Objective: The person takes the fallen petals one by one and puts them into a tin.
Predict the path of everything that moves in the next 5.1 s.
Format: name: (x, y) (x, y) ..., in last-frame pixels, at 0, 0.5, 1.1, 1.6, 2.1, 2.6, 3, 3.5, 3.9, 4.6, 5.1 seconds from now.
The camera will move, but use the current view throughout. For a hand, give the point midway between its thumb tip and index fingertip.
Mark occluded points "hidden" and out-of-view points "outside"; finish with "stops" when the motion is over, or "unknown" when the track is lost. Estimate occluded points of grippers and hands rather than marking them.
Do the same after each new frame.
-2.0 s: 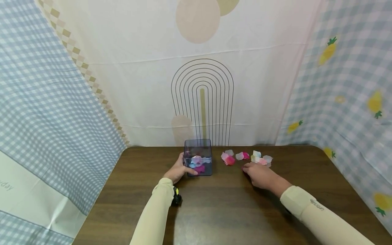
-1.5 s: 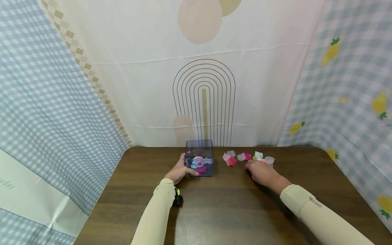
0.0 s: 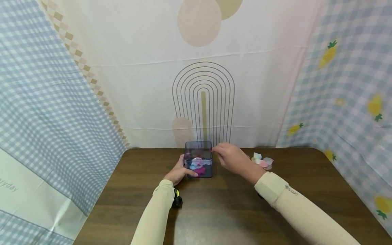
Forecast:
dark purple petal: (213, 150) (197, 150) (191, 153) (191, 154) (189, 156) stops
right hand: (214, 153) (198, 150) (194, 152) (194, 152) (193, 152) (192, 150) (204, 140) (249, 151) (257, 167) (256, 172) (252, 167)

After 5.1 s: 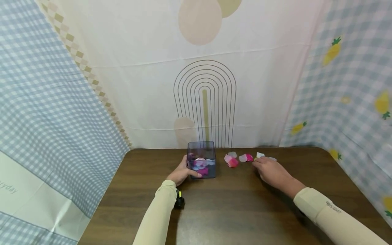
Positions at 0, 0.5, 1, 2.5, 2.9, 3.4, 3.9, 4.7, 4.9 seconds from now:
magenta petal: hidden (231, 150) (216, 149) (197, 152) (195, 158) stops
right hand: (256, 167) (233, 151) (216, 148) (198, 152) (198, 151) (197, 150) (205, 145) (241, 165) (238, 164)

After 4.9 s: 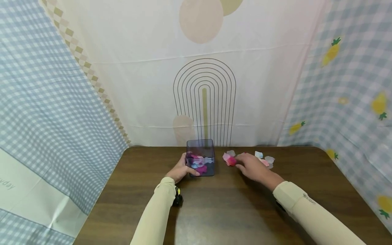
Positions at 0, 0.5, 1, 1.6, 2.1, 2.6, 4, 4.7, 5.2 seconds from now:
hot pink petal: (231, 161) (231, 160) (233, 160) (231, 145) (220, 147) (199, 148) (194, 154) stops
right hand: (236, 162) (234, 162) (236, 159) (231, 147) (221, 148) (200, 149) (195, 150) (195, 148) (228, 141)

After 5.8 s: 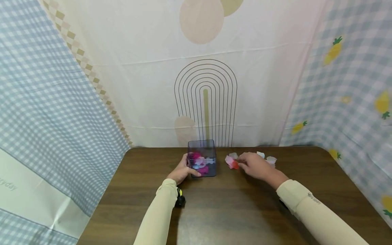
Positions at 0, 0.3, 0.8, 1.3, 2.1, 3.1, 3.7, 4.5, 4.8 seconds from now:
red petal: (235, 165) (235, 165) (236, 162) (236, 161) (215, 147) (199, 151) (197, 152) (206, 162) (206, 162)
right hand: (239, 163) (238, 169) (239, 164) (238, 160) (214, 148) (199, 151) (198, 150) (199, 149) (211, 143)

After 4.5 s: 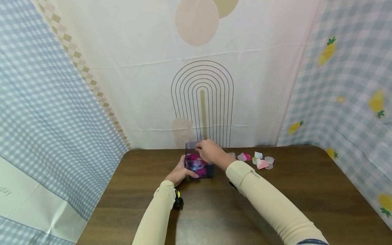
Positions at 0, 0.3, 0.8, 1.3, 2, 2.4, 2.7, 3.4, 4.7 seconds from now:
pale pink petal: (227, 160) (227, 160) (227, 160) (227, 160) (226, 160) (226, 159) (227, 159) (229, 153) (196, 149)
right hand: (197, 149) (209, 144) (250, 151) (235, 165) (229, 164) (229, 163) (229, 161) (232, 154) (199, 149)

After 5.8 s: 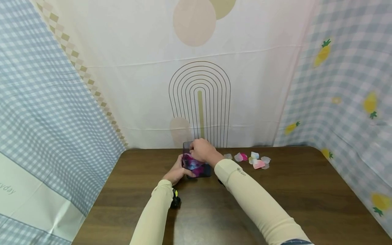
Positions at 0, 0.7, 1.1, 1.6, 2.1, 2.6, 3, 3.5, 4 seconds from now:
rose pink petal: (226, 163) (226, 163) (226, 163) (226, 163) (226, 163) (225, 163) (225, 162) (227, 157) (222, 142)
right hand: (192, 151) (191, 149) (194, 142) (232, 151) (229, 165) (228, 167) (227, 164) (230, 158) (223, 145)

